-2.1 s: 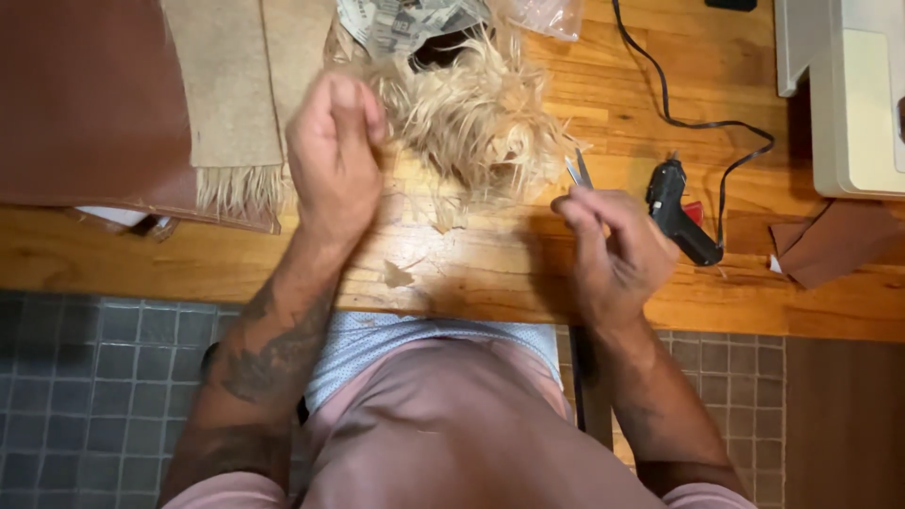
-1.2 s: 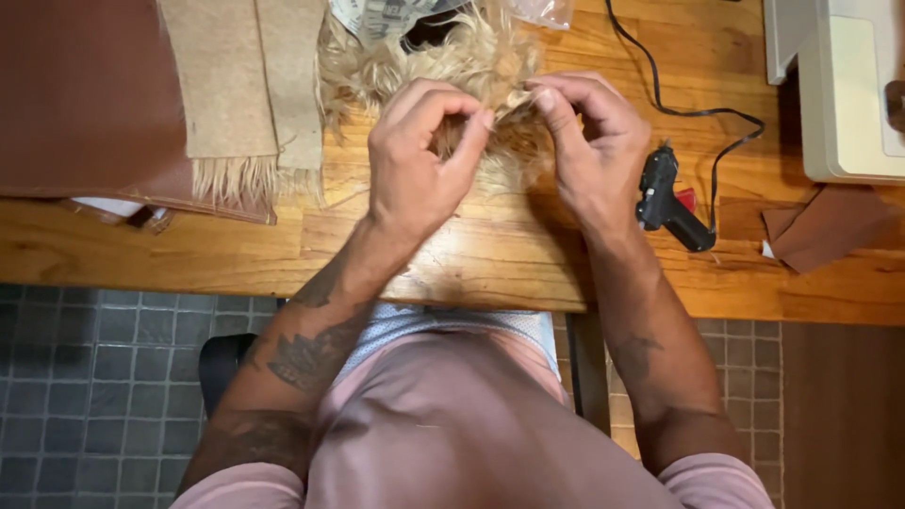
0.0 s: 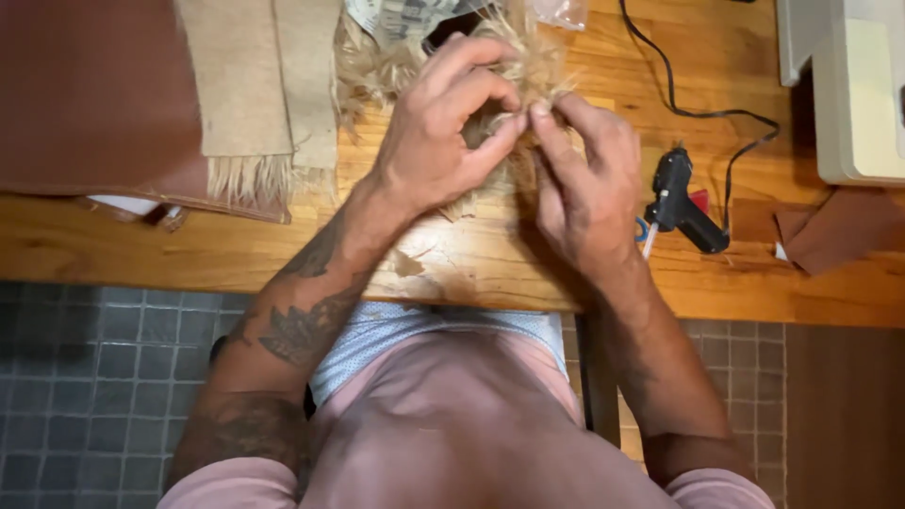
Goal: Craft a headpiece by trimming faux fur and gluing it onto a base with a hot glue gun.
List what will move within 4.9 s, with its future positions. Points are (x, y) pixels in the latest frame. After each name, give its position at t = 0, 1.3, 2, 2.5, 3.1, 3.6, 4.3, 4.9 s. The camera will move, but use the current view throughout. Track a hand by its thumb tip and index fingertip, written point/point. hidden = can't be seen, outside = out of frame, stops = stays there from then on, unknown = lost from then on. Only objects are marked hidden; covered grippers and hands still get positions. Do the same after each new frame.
blue-handled scissors: (639, 229) (639, 229) (639, 229) (606, 195) (598, 204) (586, 208) (656, 246) (604, 140)
faux fur and newspaper headpiece: (450, 49) (477, 65) (485, 67) (473, 55) (468, 48) (450, 50) (447, 65) (444, 65)
left hand: (520, 109)/(509, 105) (512, 107)/(505, 100) (513, 106)/(509, 106) (534, 117)/(507, 114) (509, 107)/(509, 104) (494, 119)/(470, 115) (363, 59)/(345, 8) (462, 106)/(448, 101)
right hand: (546, 142)/(539, 106) (535, 105)/(575, 81) (668, 157)/(678, 142) (628, 219)/(628, 197) (602, 239)/(607, 211) (612, 257)/(604, 202) (693, 291)/(683, 231) (681, 136)/(638, 97)

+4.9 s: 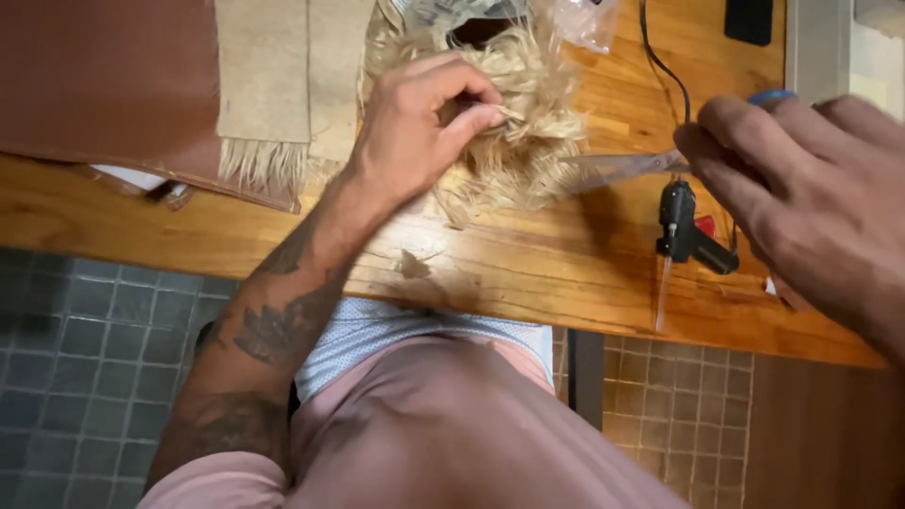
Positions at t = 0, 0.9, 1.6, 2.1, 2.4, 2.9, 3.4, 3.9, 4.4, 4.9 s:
blue-handled scissors: (665, 163) (588, 109) (563, 113) (532, 134) (525, 150) (516, 155) (548, 142) (658, 175) (627, 206) (640, 205)
faux fur and newspaper headpiece: (484, 71) (469, 72) (466, 62) (461, 68) (465, 75) (464, 70) (472, 67) (472, 67) (498, 44) (524, 48)
left hand: (503, 113)/(491, 106) (531, 161)/(521, 161) (520, 144)/(521, 144) (522, 172)/(519, 189) (534, 173)/(528, 159) (538, 184)/(535, 163) (545, 219)/(534, 239) (438, 157)/(423, 120) (556, 129)/(589, 47) (526, 45)/outside
right hand: (722, 166)/(685, 124) (653, 70)/(624, 16) (637, 87)/(608, 62) (667, 71)/(642, 82) (640, 111)/(596, 99) (625, 109)/(558, 108) (706, 92)/(598, 106) (665, 240)/(680, 187) (626, 250)/(635, 227) (633, 250)/(651, 223)

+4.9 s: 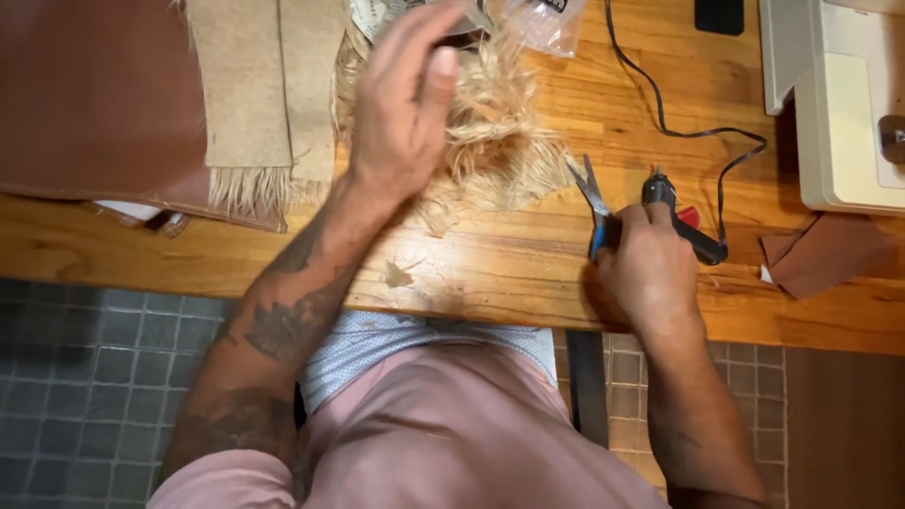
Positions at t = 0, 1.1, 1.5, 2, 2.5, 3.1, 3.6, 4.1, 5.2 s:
blue-handled scissors: (598, 208) (597, 228) stops
faux fur and newspaper headpiece: (460, 71) (439, 74) (429, 70) (430, 71) (430, 78) (431, 80) (429, 84) (432, 85) (455, 92)
left hand: (444, 70)/(462, 10) (489, 129)/(485, 133) (476, 148)/(474, 143) (453, 130)/(457, 129) (452, 144)/(452, 138) (471, 156)/(445, 134) (442, 158)/(442, 152) (435, 150)/(433, 147) (463, 148)/(464, 87)
right hand: (608, 252)/(624, 223) (535, 164)/(537, 141) (490, 150)/(486, 140) (484, 165)/(520, 127) (485, 190)/(486, 186) (466, 200)/(465, 190) (460, 176)/(457, 167) (468, 150)/(481, 163) (492, 189)/(496, 156)

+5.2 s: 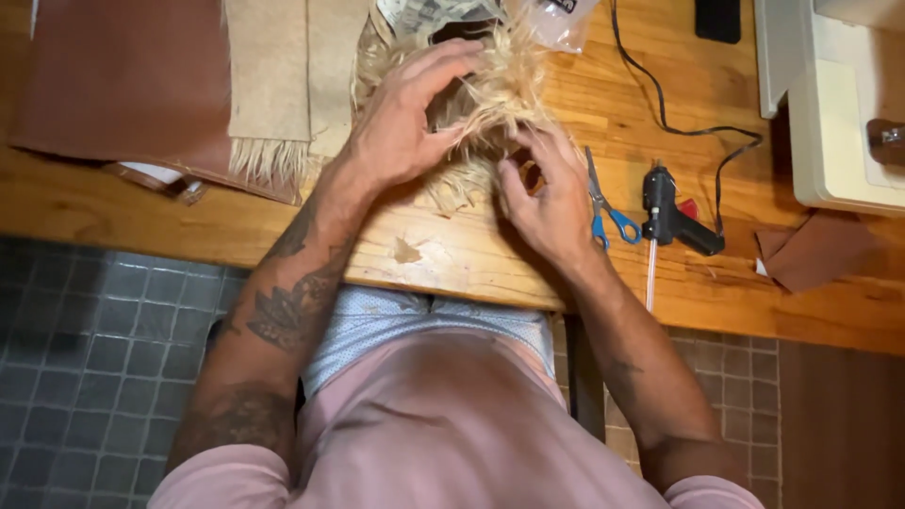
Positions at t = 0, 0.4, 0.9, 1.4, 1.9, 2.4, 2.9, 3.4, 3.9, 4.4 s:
faux fur and newspaper headpiece: (474, 71) (472, 69) (467, 64) (468, 59) (457, 63) (456, 61) (452, 50) (473, 61) stops
left hand: (480, 122)/(485, 61) (466, 127)/(482, 61) (462, 124)/(482, 62) (461, 122)/(480, 61) (460, 124)/(477, 61) (458, 123)/(475, 60) (486, 133)/(485, 147) (491, 40)/(503, 36) (486, 34)/(501, 36) (496, 80)/(493, 55)
right hand: (505, 162)/(510, 131) (505, 127)/(519, 97) (499, 122)/(528, 103) (475, 133)/(531, 87) (477, 120)/(540, 73) (501, 103)/(518, 71) (546, 141)/(542, 134) (525, 143)/(500, 122) (510, 166)/(486, 175) (502, 151)/(522, 178)

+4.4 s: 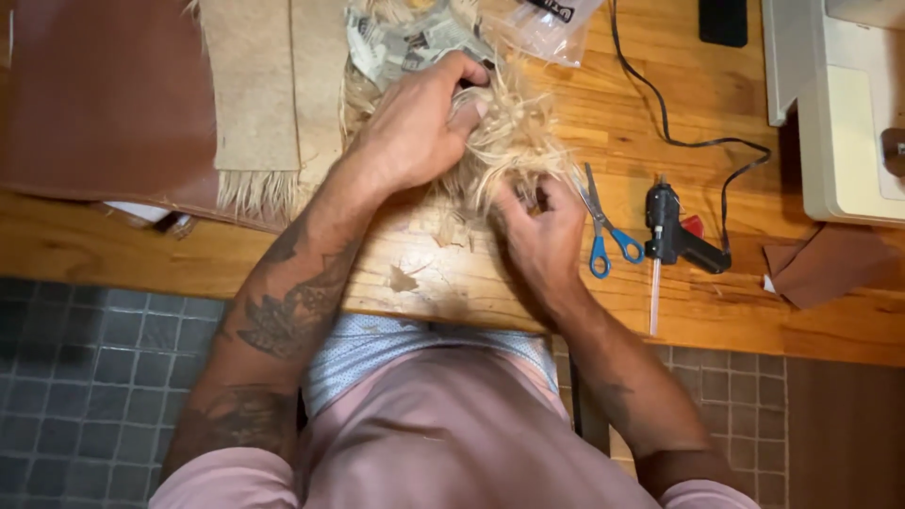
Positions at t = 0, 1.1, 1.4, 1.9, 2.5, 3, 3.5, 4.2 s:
faux fur and newspaper headpiece: (464, 92) (465, 75) (466, 76) (456, 76) (374, 53) (412, 82) (444, 123) (455, 106)
left hand: (487, 111)/(484, 83) (459, 80)/(472, 25) (441, 78)/(459, 29) (386, 41)/(393, 59) (299, 45)/(326, 23) (320, 54)/(357, 46) (396, 104)/(420, 53) (462, 235)/(472, 148)
right hand: (496, 181)/(517, 206) (506, 107)/(550, 35) (493, 128)/(522, 68) (547, 154)/(539, 86) (521, 198)/(550, 194) (535, 183)/(535, 159) (544, 187)/(538, 164) (538, 219)/(495, 230)

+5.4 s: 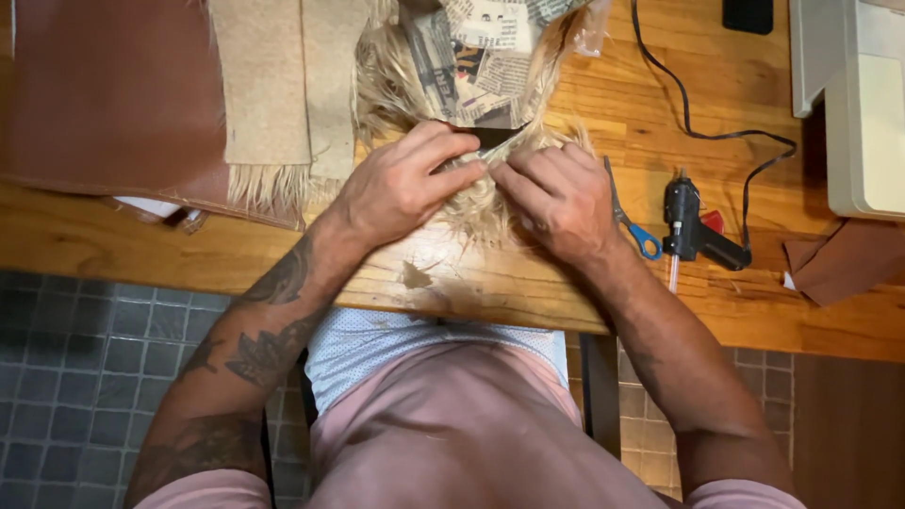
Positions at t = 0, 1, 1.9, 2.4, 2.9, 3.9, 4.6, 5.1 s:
black hot glue gun: (690, 226) (707, 211) (549, 192) (559, 191) (551, 197) (559, 155) (568, 145) (569, 145)
right hand: (504, 185)/(493, 173) (711, 240)/(719, 212) (530, 195)/(551, 213) (535, 193)/(553, 208) (530, 201)/(549, 211) (547, 170)/(566, 189) (554, 157)/(573, 178) (550, 157)/(572, 183)

